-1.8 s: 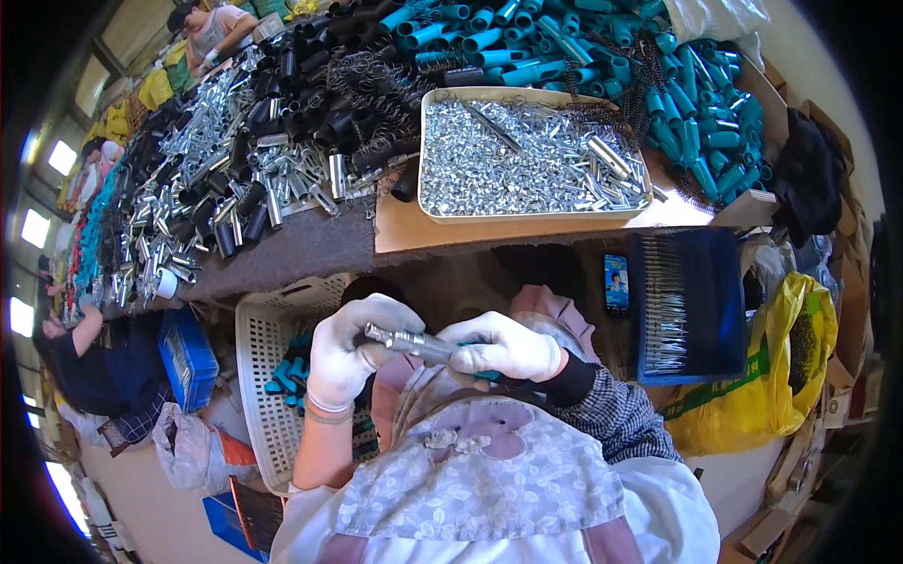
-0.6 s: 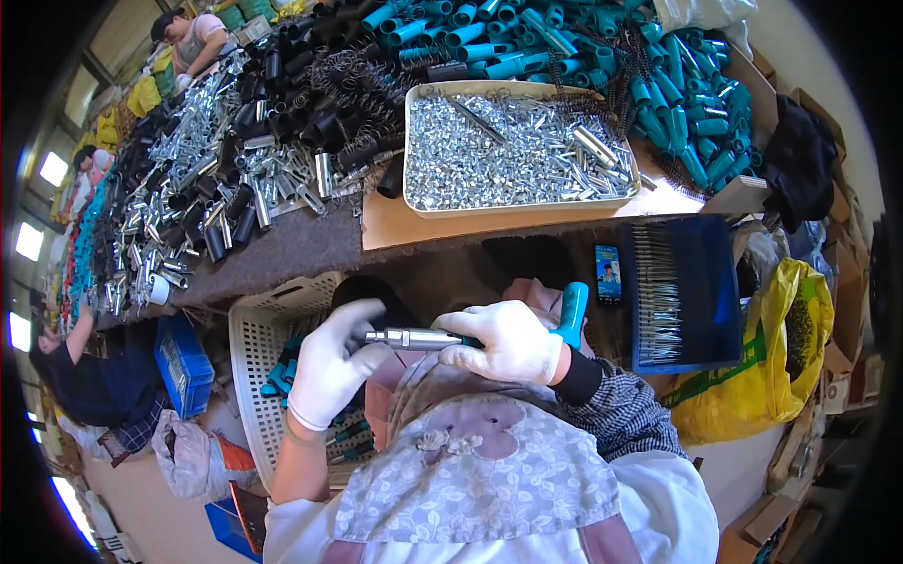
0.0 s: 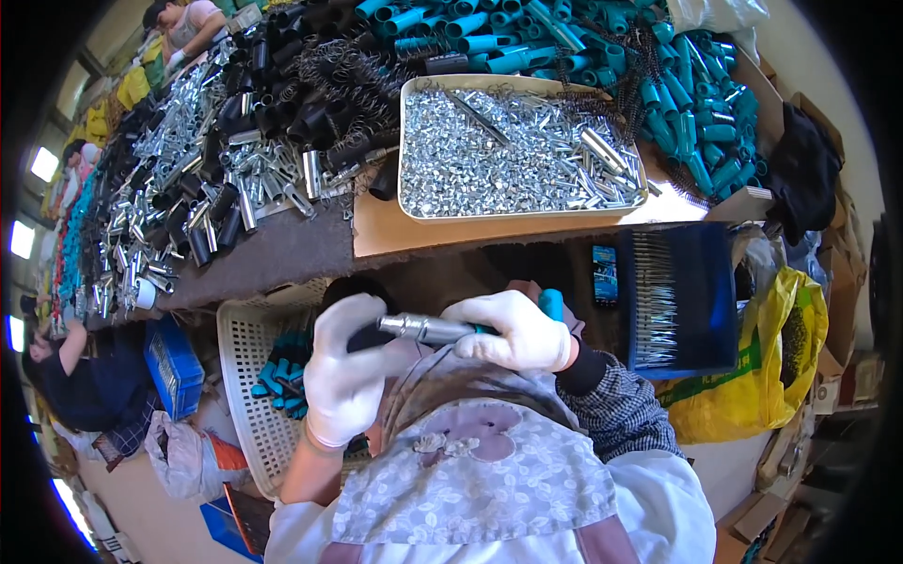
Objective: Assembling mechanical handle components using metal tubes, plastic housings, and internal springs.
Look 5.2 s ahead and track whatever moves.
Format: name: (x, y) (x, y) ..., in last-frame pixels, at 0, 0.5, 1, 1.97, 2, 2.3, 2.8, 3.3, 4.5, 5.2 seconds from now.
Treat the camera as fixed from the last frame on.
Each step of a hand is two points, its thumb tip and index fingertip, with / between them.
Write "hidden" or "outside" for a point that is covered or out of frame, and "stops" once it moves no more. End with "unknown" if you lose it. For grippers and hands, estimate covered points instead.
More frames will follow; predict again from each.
teal and black handle assembly: (477, 331) (423, 336) (442, 353) (443, 319) (440, 316) (449, 319) (439, 320) (461, 337) hidden hidden
left hand: (394, 370)/(399, 344) (414, 374)/(408, 332) (439, 362)/(430, 335) (468, 327)/(459, 320) (469, 325)/(460, 319) (460, 333)/(452, 324) (465, 331)/(461, 327) (461, 332)/(463, 333) (461, 330)/(453, 327) (462, 326)/(453, 320)
right hand: (461, 349)/(448, 321) (463, 265)/(456, 269) (414, 303)/(412, 300) (440, 295)/(438, 291) (441, 293)/(439, 289) (430, 297)/(426, 295) (432, 291)/(430, 290) (430, 292)/(430, 284) (442, 299)/(445, 293) (431, 287)/(433, 286)

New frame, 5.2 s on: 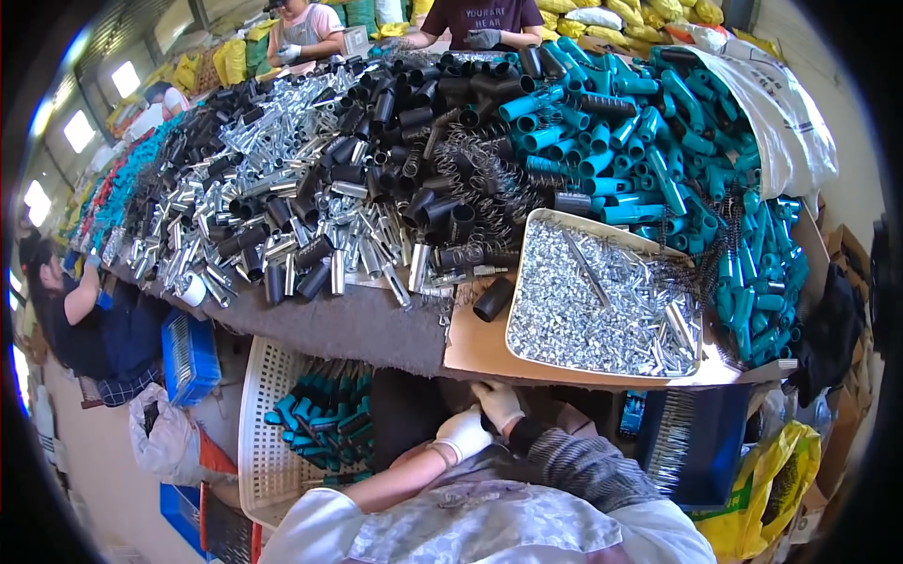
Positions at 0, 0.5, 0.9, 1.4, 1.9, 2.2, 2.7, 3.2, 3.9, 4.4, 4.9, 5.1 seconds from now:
teal and black handle assembly: hidden hidden (483, 411) hidden hidden hidden hidden hidden (334, 400) (292, 434) hidden hidden
left hand: (496, 428)/(487, 419) (491, 427)/(486, 423) (492, 432)/(488, 426) (498, 433)/(494, 431) (496, 427)/(494, 427) (496, 430)/(493, 431) (494, 428)/(491, 427) (497, 424)/(495, 423) (297, 441)/(290, 418) (316, 436)/(317, 428) (369, 339)/(374, 325) (401, 266)/(385, 260)
right hand: (477, 385)/(478, 382) (478, 382)/(482, 379) (475, 391)/(473, 390) (474, 387)/(474, 379) (480, 380)/(483, 372) (476, 381)/(480, 379) (475, 380)/(477, 380) (473, 383)/(477, 382) (537, 405)/(527, 400) (496, 418)/(484, 415) (428, 320)/(423, 314) (409, 252)/(414, 250)

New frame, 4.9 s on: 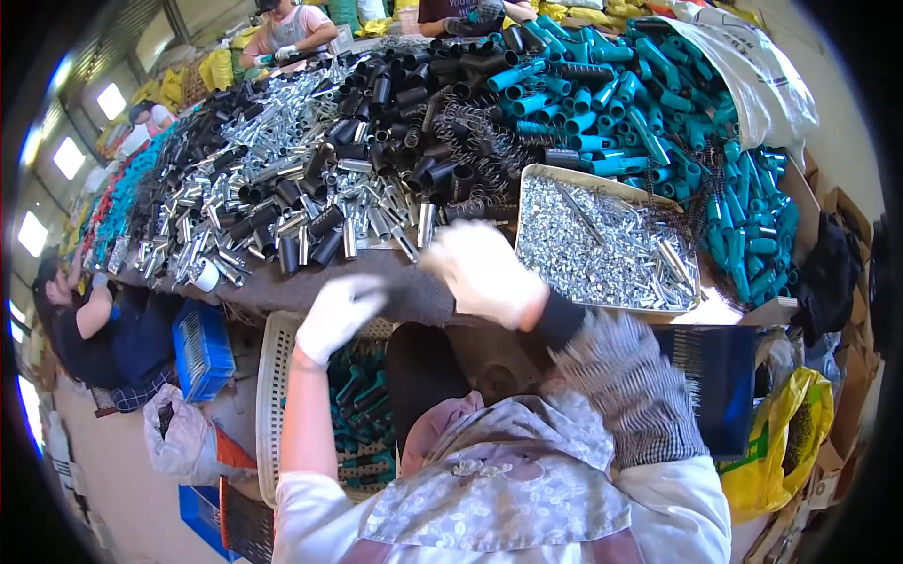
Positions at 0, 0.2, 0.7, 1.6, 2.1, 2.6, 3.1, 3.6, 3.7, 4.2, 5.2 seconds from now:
slotted metal shaft: (404, 244) (399, 249) (386, 263) (455, 354) (466, 373) (474, 382) (470, 388) (466, 374) (447, 369) (409, 366) (417, 284)
shiny metal sleeve tube: (426, 224) (431, 234) (445, 265) (460, 353) (470, 374) (476, 383) (470, 387) (466, 375) (448, 368) (386, 362) (382, 285)
left hand: (385, 297)/(388, 286) (409, 231)/(393, 229) (384, 266)/(384, 242) (400, 276)/(385, 249) (405, 232)/(395, 222) (387, 235)/(383, 222) (380, 240)/(382, 238) (214, 412)/(210, 398) (265, 414)/(257, 380) (404, 371)/(383, 320) (380, 278)/(361, 259)
right hand: (439, 269)/(434, 265) (417, 216)/(421, 215) (454, 272)/(459, 252) (445, 374)/(451, 354) (461, 389)/(465, 371) (467, 397)/(469, 378) (463, 402)/(464, 383) (459, 393)/(460, 372) (439, 388)/(441, 365) (429, 255)/(431, 251) (422, 222)/(418, 206)

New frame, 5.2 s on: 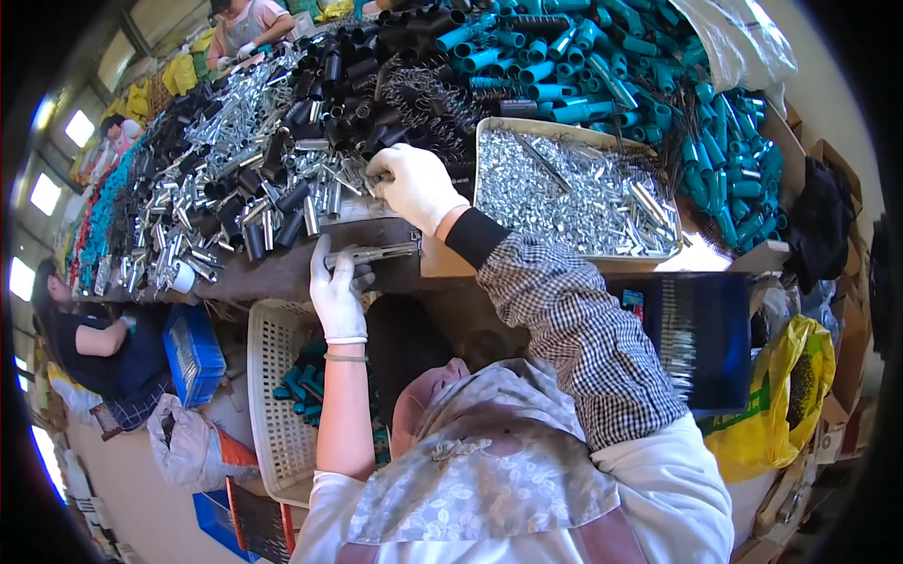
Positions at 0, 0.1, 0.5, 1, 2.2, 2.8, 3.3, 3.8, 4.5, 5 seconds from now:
slotted metal shaft: (381, 252) (383, 251) (375, 250) hidden (515, 363) (515, 369) (525, 368) (518, 366) (459, 331) (443, 355)
shiny metal sleeve tube: (347, 258) (350, 256) (352, 255) hidden hidden hidden hidden hidden (447, 352) (424, 371)
dark coil spring: (382, 175) (386, 175) (450, 286) (450, 313) (534, 360) (532, 362) (545, 361) (537, 356) (477, 306) (470, 325)
thin metal rod: hidden hidden hidden hidden hidden hidden hidden (671, 313) (504, 352) (501, 349)
left hand: (344, 251)/(325, 235) (347, 249)/(330, 234) (333, 248)/(324, 232) (340, 188)/(341, 158) (512, 381)/(521, 350) (509, 382)/(505, 363) (525, 380)/(518, 361) (515, 378)/(508, 359) (462, 354)/(452, 326) (443, 372)/(435, 343)
right hand: (380, 189)/(375, 173) (383, 184)/(378, 168) (482, 294)/(474, 276) (480, 320)/(469, 302) (550, 356)/(532, 354) (675, 327)/(674, 324) (667, 315)/(665, 313) (681, 315)/(680, 310) (522, 361)/(501, 340) (524, 348)/(517, 340)

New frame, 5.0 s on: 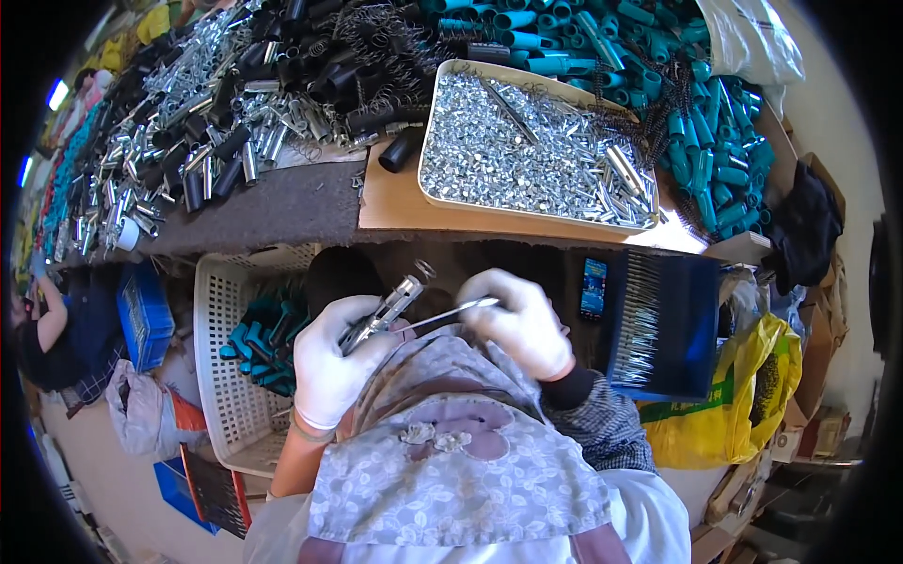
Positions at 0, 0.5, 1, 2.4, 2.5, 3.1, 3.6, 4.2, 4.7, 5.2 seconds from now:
slotted metal shaft: (378, 319) (406, 339) (413, 342) (415, 336) (414, 334) (382, 320) (383, 318) (411, 334) (424, 354) (413, 372)
shiny metal sleeve tube: (357, 336) (381, 348) (388, 352) (390, 348) (389, 346) (359, 336) (359, 336) (385, 346) (397, 363) hidden
dark coil spring: (411, 286) (446, 322) (448, 328) (443, 322) (442, 321) (410, 302) (414, 297) (443, 321) (454, 345) hidden
thin metal rod: (444, 314) (484, 306) (484, 314) (459, 316) (458, 314) (424, 294) (427, 288) (459, 315) (469, 341) hidden
teal plastic housing: hidden hidden hidden hidden hidden hidden outside (511, 314) (511, 326) (460, 360)
left hand: (378, 338)/(370, 304) (405, 356)/(405, 327) (414, 357)/(411, 333) (417, 350)/(412, 325) (415, 349)/(410, 324) (382, 338)/(376, 319) (385, 334)/(378, 315) (411, 350)/(404, 325) (422, 373)/(421, 347) (438, 393)/(442, 340)
right hand: (470, 315)/(463, 305) (488, 316)/(484, 307) (479, 325)/(474, 316) (467, 299)/(424, 288) (466, 298)/(423, 285) (573, 53)/(569, 54) (523, 17)/(514, 6) (524, 330)/(498, 286) (533, 340)/(504, 311) (475, 362)/(459, 343)

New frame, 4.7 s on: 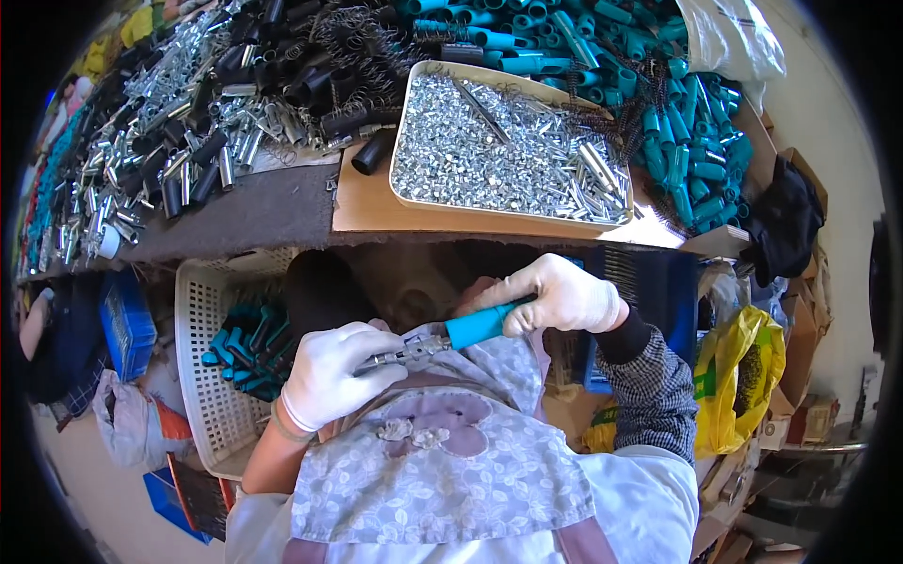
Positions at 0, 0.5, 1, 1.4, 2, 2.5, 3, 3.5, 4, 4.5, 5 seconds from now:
slotted metal shaft: (399, 354) (389, 372) (389, 379) (389, 385) (405, 355) (412, 349) (418, 348) (421, 342) (419, 346) (415, 348) (402, 355)
shiny metal sleeve tube: (372, 364) hidden hidden hidden (387, 362) (388, 359) (397, 357) (402, 349) (398, 356) (391, 357) hidden
teal plastic housing: (485, 324) (435, 359) (430, 358) (434, 369) (463, 342) (516, 300) (488, 322) (484, 318) (486, 314) (500, 327) (454, 345)
left hand: (398, 373)/(395, 347) (415, 393)/(417, 340) (420, 392)/(422, 338) (423, 400)/(429, 352) (416, 375)/(418, 334) (415, 370)/(417, 334) (414, 364)/(422, 339) (419, 358)/(427, 332) (413, 363)/(419, 338) (416, 364)/(423, 335) (424, 375)/(425, 332)
right hand: (507, 338)/(478, 309) (450, 361)/(434, 343) (444, 358)/(426, 318) (449, 378)/(427, 331) (481, 349)/(478, 320) (490, 340)/(482, 323) (465, 331)/(446, 331) (465, 326)/(447, 329) (468, 329)/(456, 330) (513, 346)/(503, 317) (471, 360)/(460, 330)

